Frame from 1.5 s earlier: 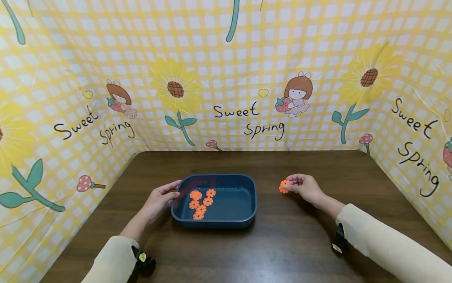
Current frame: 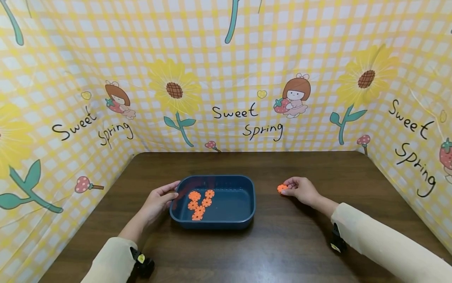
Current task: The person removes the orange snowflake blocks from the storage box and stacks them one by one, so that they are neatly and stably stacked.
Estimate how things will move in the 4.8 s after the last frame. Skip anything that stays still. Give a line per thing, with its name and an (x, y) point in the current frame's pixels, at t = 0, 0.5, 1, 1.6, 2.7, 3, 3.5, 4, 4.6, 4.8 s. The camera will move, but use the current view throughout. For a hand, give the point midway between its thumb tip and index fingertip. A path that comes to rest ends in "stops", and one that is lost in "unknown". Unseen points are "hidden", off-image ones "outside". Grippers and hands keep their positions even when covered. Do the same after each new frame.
right hand: (274, 188) (274, 188) (274, 188) (273, 181) (234, 174) (218, 181) (197, 194) (186, 206) (185, 211) (186, 212)

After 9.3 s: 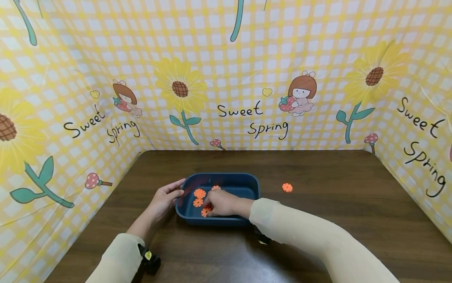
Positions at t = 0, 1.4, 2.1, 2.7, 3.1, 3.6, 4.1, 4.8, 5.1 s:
orange snowflake block: (206, 212) (210, 201) (223, 186) (248, 175) (264, 175) (283, 178) (287, 184) stops
right hand: (197, 211) (201, 201) (214, 186) (239, 176) (254, 176) (273, 178) (279, 183) stops

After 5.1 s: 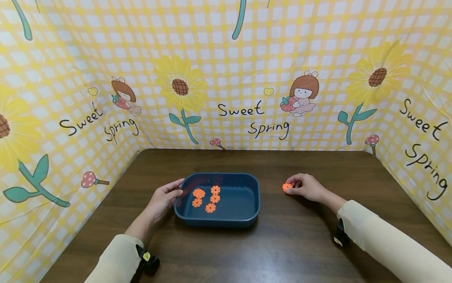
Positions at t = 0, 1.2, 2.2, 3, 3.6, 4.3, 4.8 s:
right hand: (278, 187) (278, 188) (270, 174) (230, 174) (206, 189) (198, 200) (200, 205)

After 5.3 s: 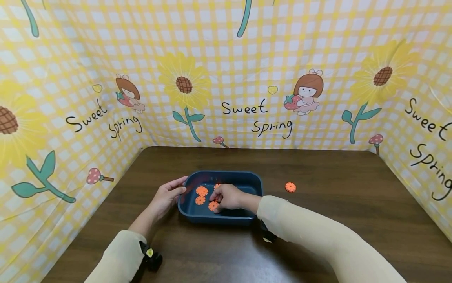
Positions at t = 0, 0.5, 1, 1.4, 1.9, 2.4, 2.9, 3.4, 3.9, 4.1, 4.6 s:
orange snowflake block: (213, 206) (214, 207) (214, 206) (214, 206) (213, 206) (213, 203) (213, 202) (212, 195) (220, 187) (227, 182) (248, 174)
right hand: (205, 205) (206, 206) (206, 205) (206, 205) (205, 205) (204, 204) (204, 201) (205, 194) (213, 186) (219, 181) (240, 173)

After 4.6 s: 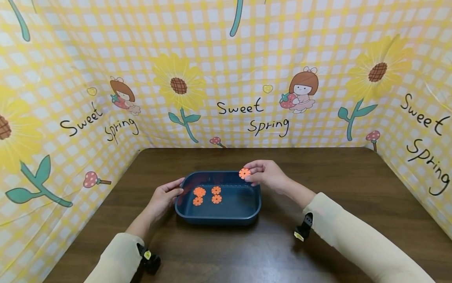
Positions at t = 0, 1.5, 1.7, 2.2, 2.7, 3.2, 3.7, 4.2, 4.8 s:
orange snowflake block: (244, 174) (288, 180) (289, 180) (289, 182) stops
right hand: (237, 173) (280, 179) (281, 178) (281, 180) (280, 181) stops

